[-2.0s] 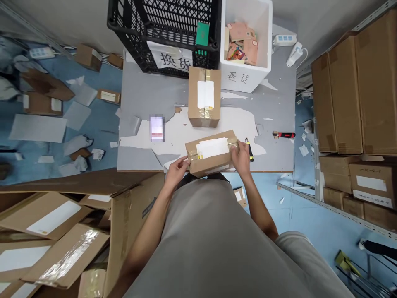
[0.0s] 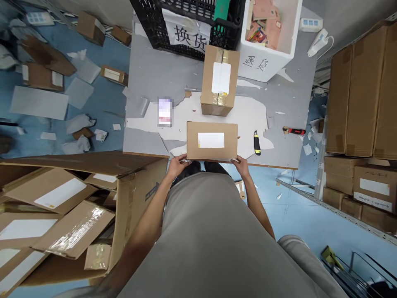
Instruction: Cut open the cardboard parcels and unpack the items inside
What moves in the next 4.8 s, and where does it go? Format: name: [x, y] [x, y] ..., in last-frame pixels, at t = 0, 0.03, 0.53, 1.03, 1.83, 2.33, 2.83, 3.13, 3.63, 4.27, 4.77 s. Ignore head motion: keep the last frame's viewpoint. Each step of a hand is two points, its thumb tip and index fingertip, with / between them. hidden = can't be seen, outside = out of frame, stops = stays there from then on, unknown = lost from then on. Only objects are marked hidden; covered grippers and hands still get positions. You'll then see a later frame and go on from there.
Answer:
taped cardboard parcel with white labels: [212, 141] [212, 140] [213, 142] [212, 142] [210, 136] [210, 135] [208, 141] [215, 141] [227, 142] [209, 140] [188, 137]
left hand: [193, 161]/[191, 155] [193, 161]/[191, 155] [186, 144]/[186, 143] [192, 157]/[191, 146] [182, 141]/[186, 144] [188, 152]/[186, 149] [183, 142]/[182, 137] [192, 145]/[191, 138] [233, 163]/[236, 147] [187, 136]/[186, 139] [158, 138]/[158, 140]
right hand: [231, 158]/[229, 156] [231, 158]/[229, 156] [238, 144]/[237, 143] [230, 157]/[230, 148] [237, 144]/[231, 144] [228, 155]/[227, 151] [231, 144]/[230, 142] [240, 145]/[239, 144] [253, 145]/[251, 145] [234, 143]/[233, 143] [187, 139]/[188, 140]

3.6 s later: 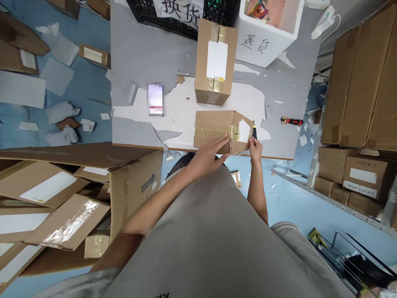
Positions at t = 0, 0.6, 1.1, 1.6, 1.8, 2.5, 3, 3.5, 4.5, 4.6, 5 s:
taped cardboard parcel with white labels: [223, 132] [204, 131] [182, 127] [193, 128] [202, 128] [202, 130] [203, 131] [203, 131] [206, 129] stops
taped cardboard parcel with white labels: [215, 62] [215, 62] [215, 62] [215, 62] [215, 62] [215, 62] [219, 67] [245, 74] stops
yellow and black utility knife: [254, 132] [254, 132] [254, 132] [254, 132] [254, 132] [254, 132] [254, 132] [247, 134] [229, 139] stops
left hand: [229, 154]/[232, 139] [180, 127]/[179, 130] [148, 128]/[149, 131] [167, 126]/[164, 129] [176, 127]/[174, 129] [179, 123]/[168, 111] [208, 83]/[203, 88] [228, 97]/[222, 90] [180, 131]/[178, 118] [180, 133]/[181, 122] [179, 132]/[178, 119]
right hand: [250, 136]/[247, 136] [230, 133]/[229, 134] [180, 130]/[181, 130] [214, 127]/[218, 129] [224, 126]/[231, 129] [227, 123]/[232, 127] [228, 86]/[229, 83] [253, 107]/[252, 106] [220, 136]/[228, 136] stops

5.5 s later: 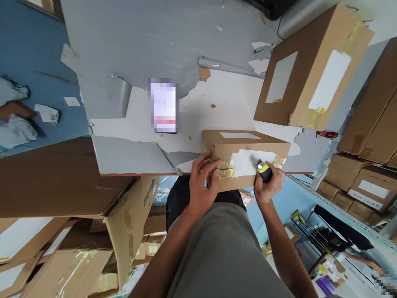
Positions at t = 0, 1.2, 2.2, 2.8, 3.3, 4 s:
taped cardboard parcel with white labels: [244, 158] [252, 149] [234, 151] [245, 154] [229, 153] [242, 160]
yellow and black utility knife: [264, 171] [249, 167] [317, 162] [311, 165] [283, 154] [298, 161]
left hand: [216, 170]/[221, 161] [238, 176]/[228, 152] [222, 168]/[206, 148] [213, 161]/[205, 152] [209, 165]/[196, 163] [296, 172]/[292, 150]
right hand: [259, 170]/[265, 163] [258, 176]/[247, 159] [319, 170]/[303, 161] [304, 172]/[295, 169] [278, 155]/[276, 157] [299, 165]/[283, 161]

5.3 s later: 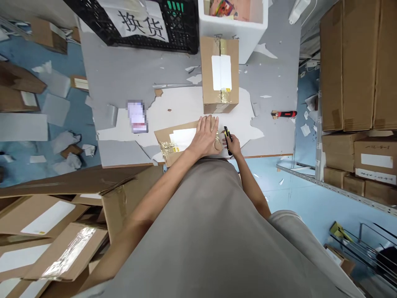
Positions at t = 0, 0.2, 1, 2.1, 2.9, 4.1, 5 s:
taped cardboard parcel with white labels: [186, 141] [191, 139] [213, 135] [213, 135] [213, 134] [196, 136] [198, 136]
yellow and black utility knife: [228, 138] [235, 136] [238, 133] [201, 152] [247, 135] [231, 139] [229, 145]
left hand: [220, 150]/[219, 118] [222, 152]/[215, 113] [195, 128]/[190, 124] [194, 129]/[189, 126] [200, 147]/[189, 121] [219, 137]/[224, 129] [221, 137]/[224, 130]
right hand: [225, 134]/[225, 136] [233, 133]/[233, 134] [237, 141]/[238, 127] [203, 162]/[201, 149] [246, 137]/[247, 127] [231, 142]/[226, 138] [232, 153]/[229, 146]

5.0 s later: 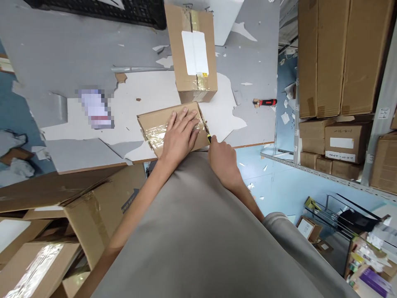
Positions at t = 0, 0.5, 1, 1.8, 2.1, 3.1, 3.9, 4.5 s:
taped cardboard parcel with white labels: [173, 130] [159, 137] [152, 138] [191, 134] [191, 133] [190, 134] [173, 136] [188, 130]
yellow and black utility knife: [210, 138] [218, 126] [204, 130] [207, 128] [175, 141] [230, 131] [214, 133] [212, 121]
left hand: [200, 130]/[203, 122] [179, 140]/[183, 122] [158, 151]/[148, 127] [168, 143]/[157, 131] [167, 143]/[162, 133] [165, 143]/[160, 132] [141, 144]/[133, 137] unknown
right hand: [213, 146]/[210, 139] [216, 127]/[214, 129] [200, 124]/[200, 129] [206, 132]/[204, 123] [180, 144]/[175, 136] [235, 134]/[229, 132] [213, 133]/[210, 132] [216, 126]/[211, 117]

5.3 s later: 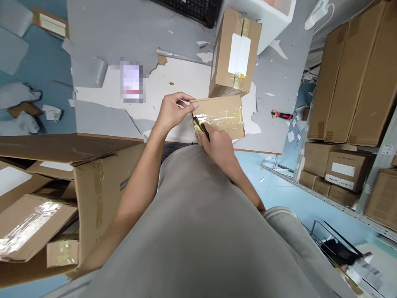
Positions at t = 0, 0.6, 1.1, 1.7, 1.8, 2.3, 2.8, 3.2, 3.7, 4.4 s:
taped cardboard parcel with white labels: [217, 118] [218, 122] [218, 120] [190, 117] [191, 118] [194, 117] stops
yellow and black utility knife: [201, 127] [199, 140] [233, 139] [225, 123] [227, 124] [228, 123] [226, 117] [229, 125] [229, 117] [226, 118]
left hand: [198, 105]/[192, 101] [196, 108]/[195, 104] [194, 105]/[192, 101] [181, 108]/[163, 96] [185, 110]/[163, 96] [189, 109]/[170, 96] [194, 109]/[174, 98] stops
right hand: [202, 132]/[203, 126] [206, 145]/[205, 144] [232, 142]/[232, 134] [226, 128]/[223, 123] [226, 127]/[223, 123] [230, 126]/[225, 123] [224, 128]/[224, 117] [229, 134]/[230, 126] [231, 124]/[228, 124] [230, 127]/[227, 122]

